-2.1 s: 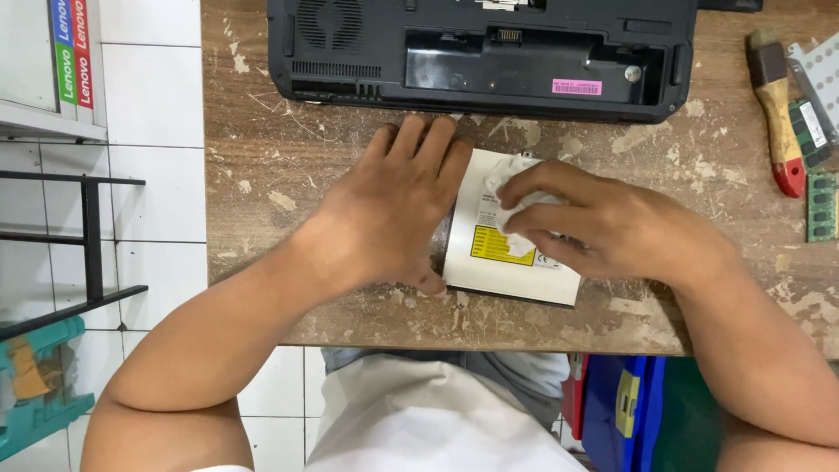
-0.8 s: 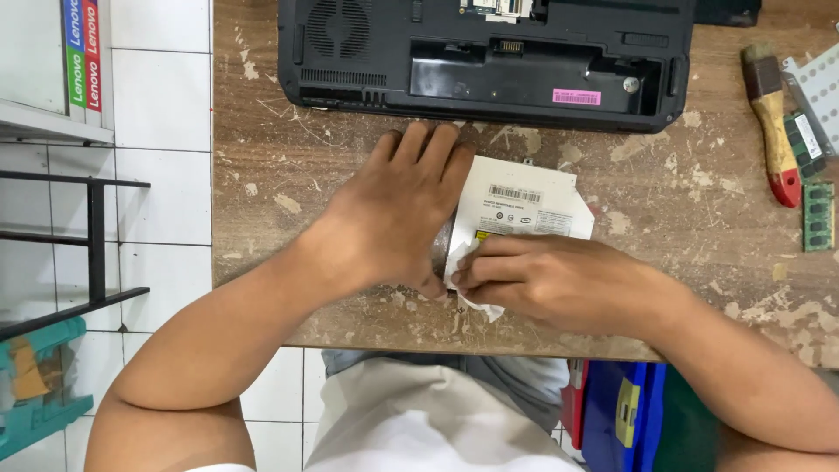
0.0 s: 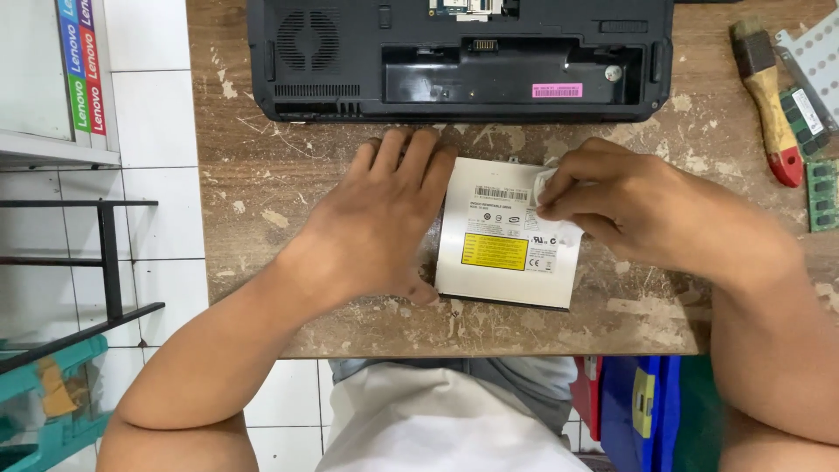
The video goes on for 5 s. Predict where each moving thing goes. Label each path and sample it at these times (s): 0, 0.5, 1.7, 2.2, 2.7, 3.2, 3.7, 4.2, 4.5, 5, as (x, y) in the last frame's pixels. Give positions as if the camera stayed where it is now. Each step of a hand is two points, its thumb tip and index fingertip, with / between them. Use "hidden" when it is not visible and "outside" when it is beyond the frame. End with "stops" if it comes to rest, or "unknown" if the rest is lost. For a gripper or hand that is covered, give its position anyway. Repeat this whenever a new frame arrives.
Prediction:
silver laptop optical drive: (509, 233) (509, 233) (530, 225) (554, 194) (546, 237) (555, 244) (541, 234) (528, 236) (539, 231) (548, 227)
crumpled white tissue: (547, 190) (548, 184) (623, 180) (671, 162) (657, 232) (696, 233) (617, 238) (538, 250) (565, 242) (620, 240)
left hand: (431, 306)/(446, 155) (431, 307)/(442, 158) (430, 284)/(489, 139) (455, 209)/(510, 113) (524, 269)/(542, 214) (540, 258)/(543, 233) (526, 249)/(535, 224) (518, 244)/(529, 226) (534, 251)/(531, 226) (530, 245)/(527, 227)
right hand: (566, 224)/(546, 217) (553, 214)/(546, 207) (614, 187)/(604, 152) (646, 169)/(687, 139) (634, 232)/(669, 223) (680, 227)/(701, 210) (613, 238)/(637, 236) (549, 243)/(536, 244) (564, 262)/(577, 236) (623, 223)/(622, 222)

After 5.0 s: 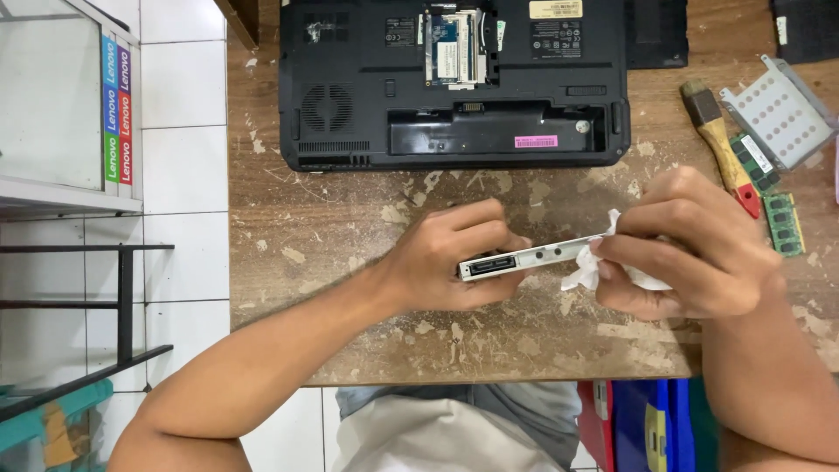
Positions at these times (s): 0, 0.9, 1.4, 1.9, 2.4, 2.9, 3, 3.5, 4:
silver laptop optical drive: (537, 256) (519, 229) (524, 228) (524, 227) (518, 224) (525, 243) (528, 246) (525, 266) (518, 247)
crumpled white tissue: (598, 264) (608, 225) (617, 223) (619, 228) (622, 232) (610, 265) (606, 269) (591, 285) (605, 270)
left hand: (523, 272)/(519, 256) (520, 249)/(503, 226) (517, 243)/(503, 225) (519, 245)/(506, 223) (509, 247)/(494, 213) (525, 260)/(524, 232) (524, 263)/(526, 242) (502, 272)/(497, 260) (480, 253)/(465, 249)
right hand: (599, 249)/(598, 248) (588, 214)/(598, 208) (603, 214)/(613, 216) (606, 212)/(619, 221) (617, 218)/(633, 219) (608, 273)/(629, 256) (607, 281)/(625, 258) (599, 276)/(620, 277) (603, 263)/(631, 272)

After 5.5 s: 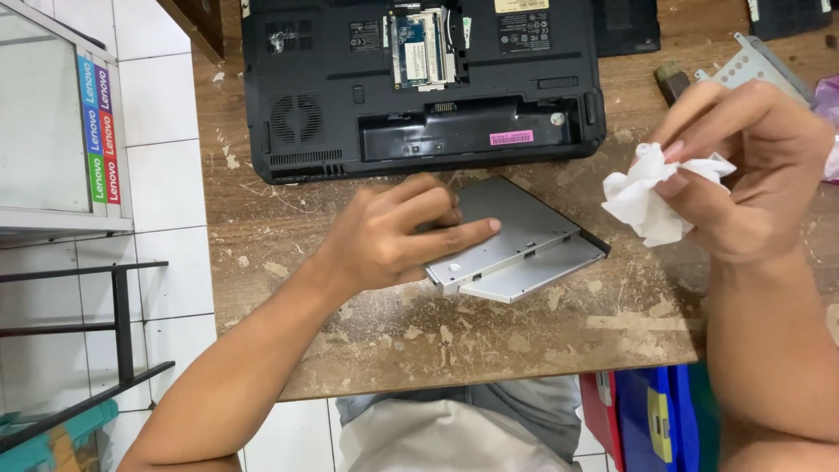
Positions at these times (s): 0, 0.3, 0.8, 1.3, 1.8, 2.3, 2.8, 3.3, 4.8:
silver laptop optical drive: (511, 241) (504, 239) (493, 248) (495, 238) (489, 242) (491, 243) (494, 245) (491, 247) (490, 240)
crumpled white tissue: (654, 195) (618, 224) (575, 264) (480, 315) (529, 287) (577, 259) (588, 263) (514, 290) (496, 284)
left hand: (463, 216)/(493, 228) (468, 224)/(489, 227) (478, 237)/(484, 243) (482, 238)/(482, 246) (481, 230)/(481, 238) (476, 233)/(478, 235) (479, 234)/(484, 236) (477, 244)/(482, 236) (483, 245)/(480, 235)
right hand: (656, 170)/(678, 153) (586, 224)/(601, 222) (568, 280)/(575, 281) (492, 320)/(504, 319) (528, 287)/(520, 295) (565, 269)/(556, 269) (578, 267)/(571, 270) (519, 296)/(505, 294) (508, 285)/(489, 290)

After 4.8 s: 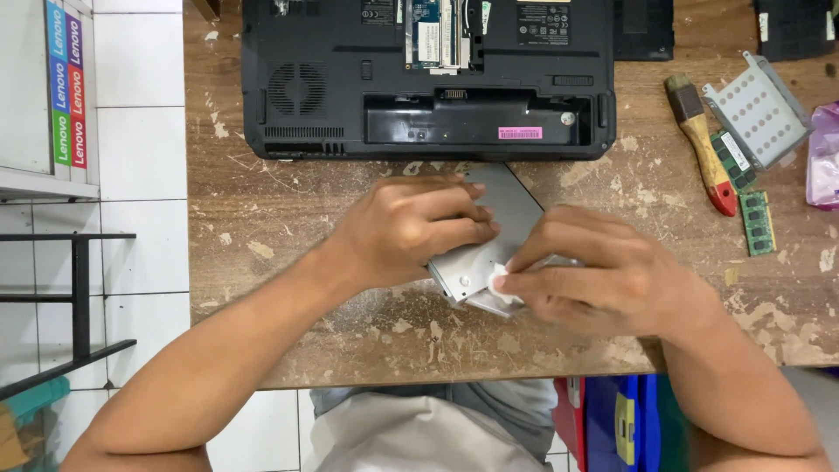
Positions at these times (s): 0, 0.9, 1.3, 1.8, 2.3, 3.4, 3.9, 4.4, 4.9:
crumpled white tissue: (506, 283) (588, 270) (560, 285) (583, 266) (587, 260) (598, 278) (575, 272) (514, 306) (519, 306)
left hand: (492, 243)/(490, 232) (487, 231)/(488, 238) (488, 225)/(487, 240) (488, 226)/(483, 239) (485, 225)/(485, 236) (484, 220)/(487, 236) (480, 221)/(486, 239) (491, 234)/(476, 245) (489, 237)/(483, 247)
right hand: (517, 285)/(499, 288) (574, 280)/(558, 276) (543, 296)/(528, 295) (569, 274)/(555, 271) (564, 267)/(561, 259) (594, 286)/(556, 266) (566, 277)/(553, 272) (522, 315)/(511, 310) (524, 313)/(518, 309)

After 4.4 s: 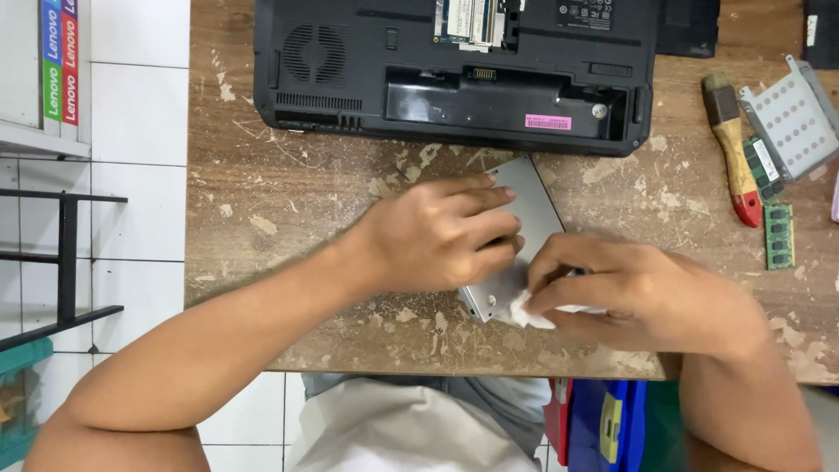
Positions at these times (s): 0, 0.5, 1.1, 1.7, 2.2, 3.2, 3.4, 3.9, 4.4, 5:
crumpled white tissue: (535, 309) (540, 310) (555, 300) (583, 283) (509, 328) (580, 282) (549, 307) (516, 326) (589, 281) (622, 282)
left hand: (514, 232)/(497, 243) (511, 235)/(504, 245) (512, 235)/(501, 247) (513, 227)/(508, 248) (516, 234)/(497, 248) (512, 229)/(509, 248) (516, 235)/(510, 248) (514, 233)/(503, 246) (514, 223)/(511, 234) (509, 225)/(514, 223)
right hand: (542, 319)/(532, 314) (543, 317)/(538, 313) (549, 315)/(535, 305) (579, 294)/(572, 297) (518, 332)/(510, 332) (565, 288)/(557, 288) (535, 316)/(533, 311) (524, 323)/(509, 322) (570, 288)/(554, 277) (605, 286)/(583, 268)

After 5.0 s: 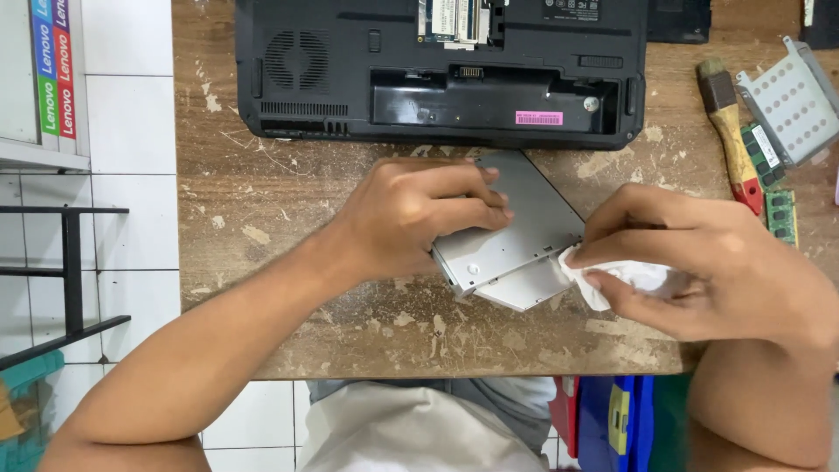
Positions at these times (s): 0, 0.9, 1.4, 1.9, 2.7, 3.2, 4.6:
silver laptop optical drive: (513, 235) (511, 208) (509, 201) (519, 201) (515, 191) (517, 200) (540, 255)
crumpled white tissue: (613, 277) (612, 222) (638, 212) (648, 218) (667, 226) (647, 217) (618, 297)
left hand: (497, 223)/(502, 221) (465, 218)/(499, 190) (504, 214)/(490, 179) (504, 229)/(488, 185) (502, 218)/(485, 159) (501, 226)/(497, 166) (532, 255)/(550, 247)
right hand: (597, 282)/(574, 264) (606, 217)/(605, 209) (608, 203)/(613, 191) (598, 220)/(609, 197) (619, 227)/(620, 202) (595, 217)/(601, 200) (594, 296)/(609, 283)

